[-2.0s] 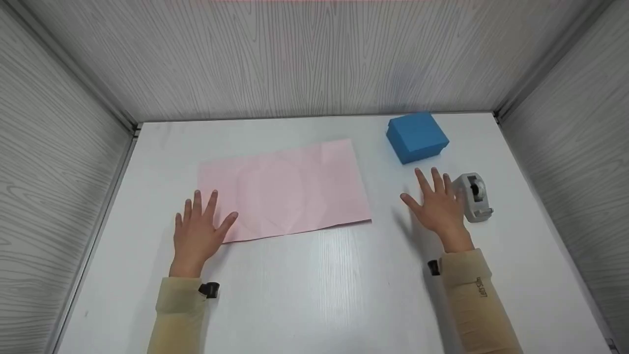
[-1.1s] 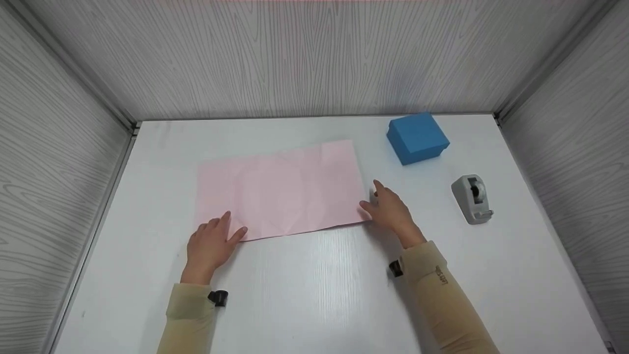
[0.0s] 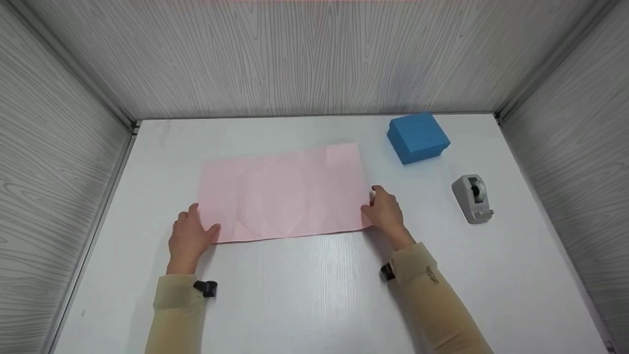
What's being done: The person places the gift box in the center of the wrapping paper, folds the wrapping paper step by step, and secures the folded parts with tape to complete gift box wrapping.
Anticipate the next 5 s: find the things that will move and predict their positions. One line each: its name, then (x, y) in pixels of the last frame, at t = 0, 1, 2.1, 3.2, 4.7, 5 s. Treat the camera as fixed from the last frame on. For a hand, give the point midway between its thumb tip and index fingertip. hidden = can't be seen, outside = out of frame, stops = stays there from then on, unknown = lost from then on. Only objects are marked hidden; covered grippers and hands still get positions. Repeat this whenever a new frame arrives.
pink and purple wrapping paper: (284, 194) (285, 196) (312, 203) (330, 219) (330, 226) (330, 226)
left hand: (204, 212) (201, 222) (217, 218) (237, 238) (258, 228) (258, 227)
right hand: (365, 192) (366, 195) (398, 216) (416, 236) (381, 215) (382, 212)

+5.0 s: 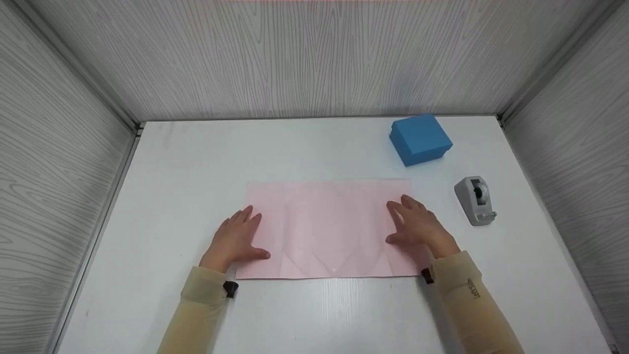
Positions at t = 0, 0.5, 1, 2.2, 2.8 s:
blue gift box: (420, 140) (420, 140) (420, 140) (376, 146) (375, 147)
left hand: (260, 228) (270, 209) (290, 191) (318, 179) (315, 168)
right hand: (384, 213) (406, 168) (408, 154) (360, 161) (394, 142)

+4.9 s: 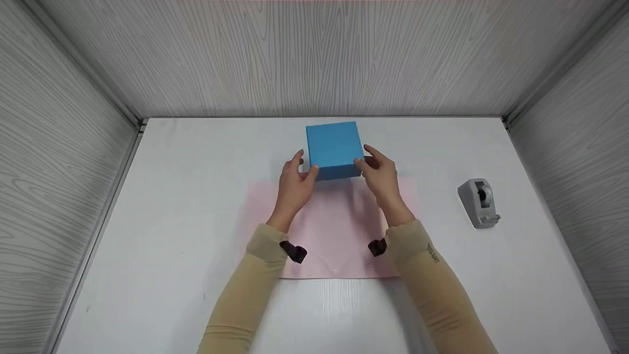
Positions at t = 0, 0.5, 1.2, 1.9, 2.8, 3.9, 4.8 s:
pink and purple wrapping paper: (334, 228) (334, 228) (334, 228) (334, 228) (333, 223) (332, 214) (332, 214)
blue gift box: (334, 150) (331, 168) (332, 211) (334, 218) (333, 214) (332, 205) (334, 207)
left hand: (307, 153) (304, 172) (308, 211) (304, 214) (287, 227) (296, 199) (307, 205)
right hand: (357, 148) (352, 171) (351, 214) (358, 216) (377, 227) (359, 194) (353, 202)

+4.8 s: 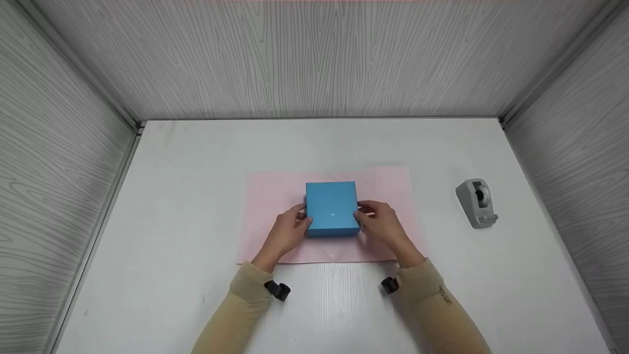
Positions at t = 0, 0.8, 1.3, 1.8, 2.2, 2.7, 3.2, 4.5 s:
pink and purple wrapping paper: (330, 214) (330, 214) (330, 214) (330, 211) (330, 210) (329, 210) (329, 211) (317, 209)
left hand: (305, 206) (303, 208) (291, 232) stops
right hand: (352, 203) (355, 202) (378, 221) (381, 222) (399, 215) (414, 210) (410, 210) (344, 215)

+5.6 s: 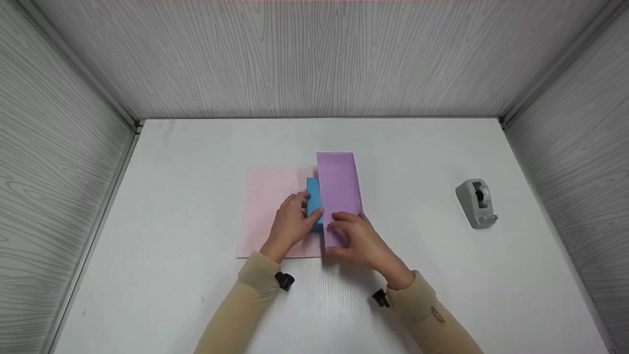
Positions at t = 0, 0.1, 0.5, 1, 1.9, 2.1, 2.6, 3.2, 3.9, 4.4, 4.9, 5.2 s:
left hand: (313, 198) (313, 199) (313, 199) (310, 199) (311, 197) (311, 197) (311, 194) (310, 195) (261, 211) (240, 217) stops
right hand: (325, 233) (327, 230) (346, 204) (347, 198) (344, 197) stops

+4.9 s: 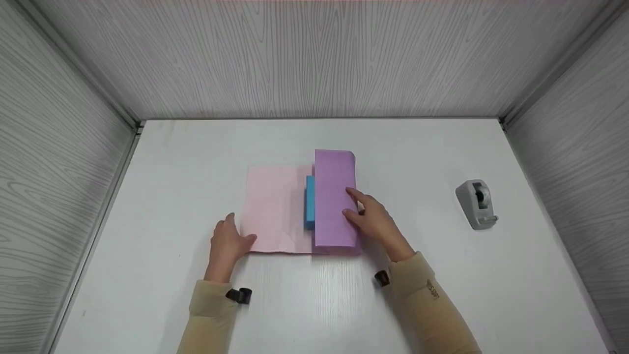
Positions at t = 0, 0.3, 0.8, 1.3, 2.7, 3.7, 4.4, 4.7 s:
pink and purple wrapping paper: (316, 206) (316, 206) (316, 206) (317, 204) (330, 201) stops
left hand: (239, 220) (239, 220) (241, 218) (248, 209) (318, 203) (327, 207) stops

